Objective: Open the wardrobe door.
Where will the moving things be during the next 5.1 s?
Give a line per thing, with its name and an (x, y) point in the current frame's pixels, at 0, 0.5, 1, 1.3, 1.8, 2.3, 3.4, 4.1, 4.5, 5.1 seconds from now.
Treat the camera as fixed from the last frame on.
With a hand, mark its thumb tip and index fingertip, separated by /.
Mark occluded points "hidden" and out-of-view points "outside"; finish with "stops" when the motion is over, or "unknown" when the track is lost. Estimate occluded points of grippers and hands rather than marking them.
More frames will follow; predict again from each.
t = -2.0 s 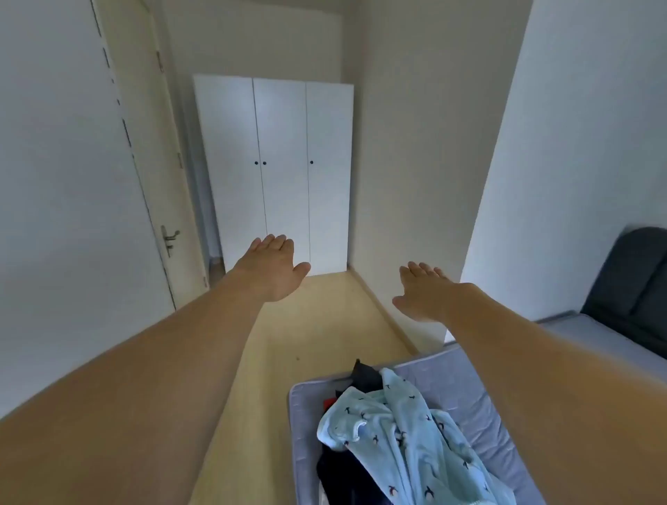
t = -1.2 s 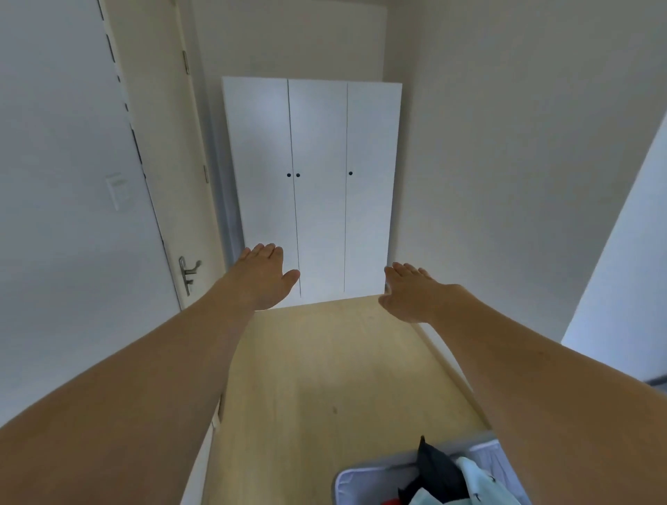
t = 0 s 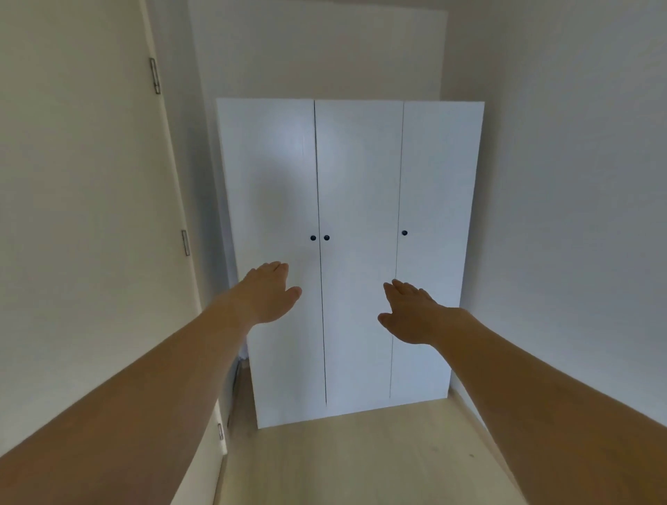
white wardrobe door: (276, 250) (276, 250) (276, 250) (276, 250) (259, 224) (262, 232) (215, 259) (164, 258) stops
white wardrobe door: (360, 255) (360, 255) (360, 255) (360, 255) (360, 255) (360, 255) (360, 255) (360, 255) (360, 255) (362, 202)
left hand: (298, 284)/(285, 260) (311, 237)/(304, 225) (311, 230)/(309, 223) (316, 229)/(314, 227) (314, 231)/(316, 231) (318, 234)/(311, 241) (210, 256)/(212, 246) (294, 218)/(282, 209) (322, 214)/(312, 213) (318, 219)/(322, 223)
right hand: (383, 309)/(387, 278) (362, 234)/(366, 221) (340, 213)/(341, 204) (330, 207)/(329, 201) (325, 199)/(323, 200) (314, 199)/(313, 202) (213, 206)/(199, 195) (310, 185)/(304, 169) (320, 185)/(321, 168) (319, 192)/(321, 193)

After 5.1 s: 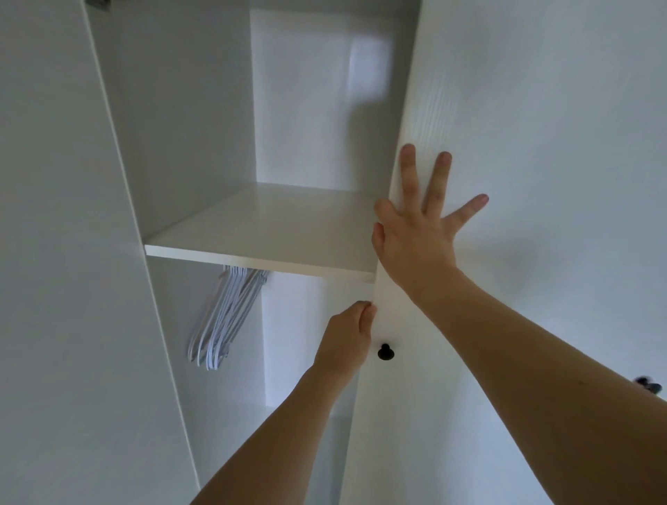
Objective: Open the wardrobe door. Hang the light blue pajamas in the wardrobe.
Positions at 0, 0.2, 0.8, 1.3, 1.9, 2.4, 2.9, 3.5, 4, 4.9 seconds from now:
white wardrobe door: (516, 255) (518, 260) outside outside outside outside outside stops
left hand: (370, 303)/(377, 317) (373, 316)/(377, 334) outside unknown
right hand: (388, 223)/(395, 225) (389, 234)/(399, 237) outside unknown

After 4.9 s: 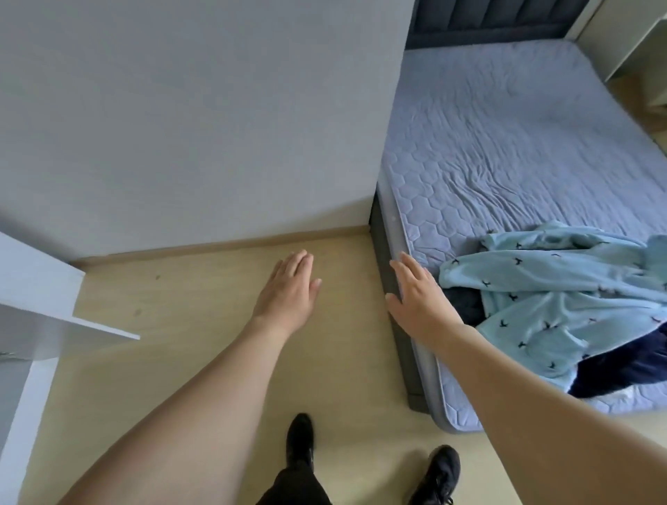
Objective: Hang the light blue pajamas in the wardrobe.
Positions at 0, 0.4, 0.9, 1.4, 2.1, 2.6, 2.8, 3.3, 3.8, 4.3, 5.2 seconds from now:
light blue pajama top: (558, 292) (558, 292) (558, 292) (558, 292) (571, 290) (546, 292) (542, 294) (587, 300) (532, 311) (380, 414) outside
left hand: (317, 278)/(307, 254) (457, 308)/(440, 286) (546, 294)/(530, 278) (646, 278)/(625, 270) outside/(666, 273) (619, 270)/(606, 273) (610, 276)/(604, 280) outside outside outside unknown
right hand: (393, 293)/(392, 264) (557, 330)/(549, 297) (634, 306)/(632, 281) outside outside outside (666, 267)/(657, 251) outside outside (594, 319)/(577, 306) unknown

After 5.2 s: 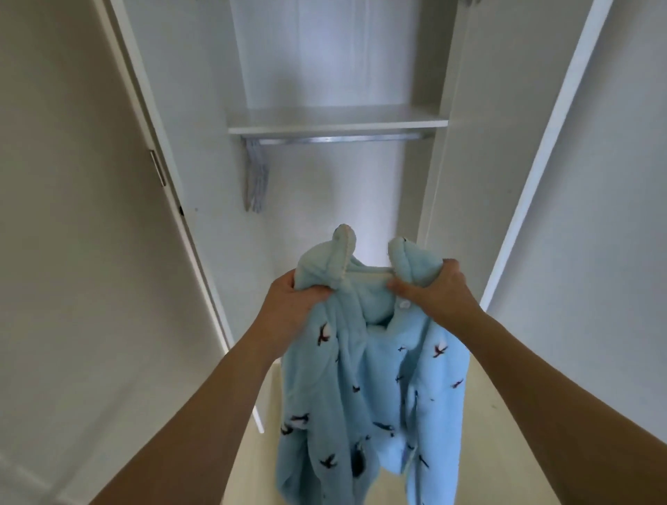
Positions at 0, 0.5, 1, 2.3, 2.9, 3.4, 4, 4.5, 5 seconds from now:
light blue pajama top: (370, 359) (342, 246) (344, 206) (302, 202) (328, 200) (367, 214) (385, 208) (372, 200) (380, 183)
white wire hanger: hidden hidden hidden (268, 176) (289, 167) (336, 164) (366, 162) stops
left hand: (333, 289)/(331, 278) (325, 219)/(326, 219) (317, 216)/(313, 220) (264, 174)/(263, 177) (282, 184)/(287, 186) (319, 167)/(324, 170) (347, 162)/(352, 166) (349, 163)/(354, 168) (345, 152)/(350, 158)
right hand: (385, 283)/(430, 267) (381, 197)/(388, 190) (346, 169)/(343, 162) (306, 175)/(303, 173) (342, 177)/(339, 174) (377, 179)/(380, 178) (394, 168)/(391, 167) (382, 156)/(376, 158) (366, 141)/(364, 139)

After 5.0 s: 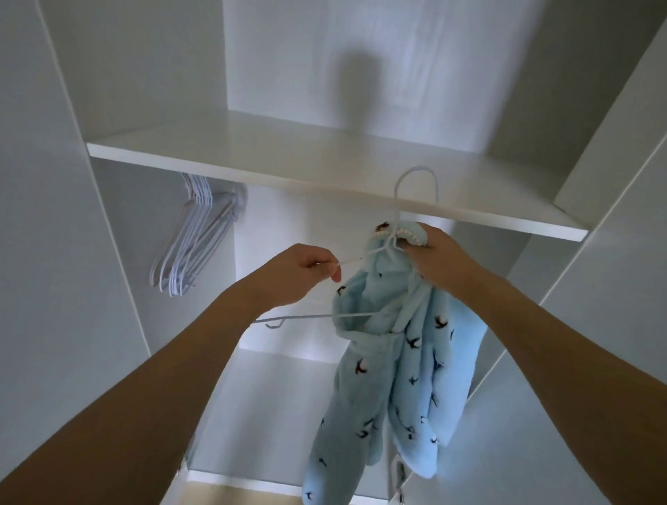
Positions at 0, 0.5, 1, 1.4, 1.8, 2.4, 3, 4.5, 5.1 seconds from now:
light blue pajama top: (401, 354) (415, 362) (401, 382) (386, 369) (389, 377) (415, 392) (396, 368) (392, 382) (404, 388)
white wire hanger: (380, 281) (402, 254) (452, 306) (439, 299) (448, 315) (428, 313) (433, 302) (410, 308) (411, 312)
left hand: (333, 261)/(341, 278) (379, 302)/(361, 334) (318, 273)/(337, 269) (328, 237)/(324, 248) (315, 239)/(307, 247) (355, 278)/(359, 276) (387, 262)/(393, 263) (368, 255)/(365, 265) (371, 266)/(368, 275)
right hand: (392, 241)/(388, 234) (436, 216)/(425, 217) (485, 297)/(472, 308) (474, 289)/(464, 308) (464, 278)/(449, 295) (445, 265)/(436, 271) (463, 313)/(469, 319) (466, 288)/(450, 310) (452, 305)/(454, 345)

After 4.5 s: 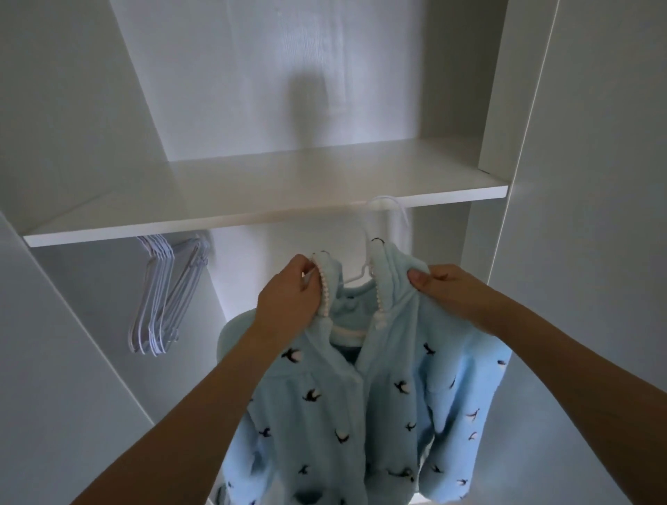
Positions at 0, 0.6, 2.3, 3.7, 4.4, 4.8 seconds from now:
light blue pajama top: (365, 375) (379, 377) (429, 352) (432, 320) (435, 315) (430, 308)
white wire hanger: (365, 302) (369, 305) (414, 244) (425, 237) (430, 244) (431, 240)
left hand: (314, 265)/(314, 275) (322, 274)/(322, 282) (427, 254)/(418, 248) (414, 238)/(393, 244) (438, 253)/(443, 262) (420, 261)/(418, 265)
right hand: (407, 269)/(402, 293) (399, 288)/(417, 324) (452, 302)/(453, 277) (448, 281)/(446, 276) (450, 292)/(449, 288) (447, 297)/(450, 283)

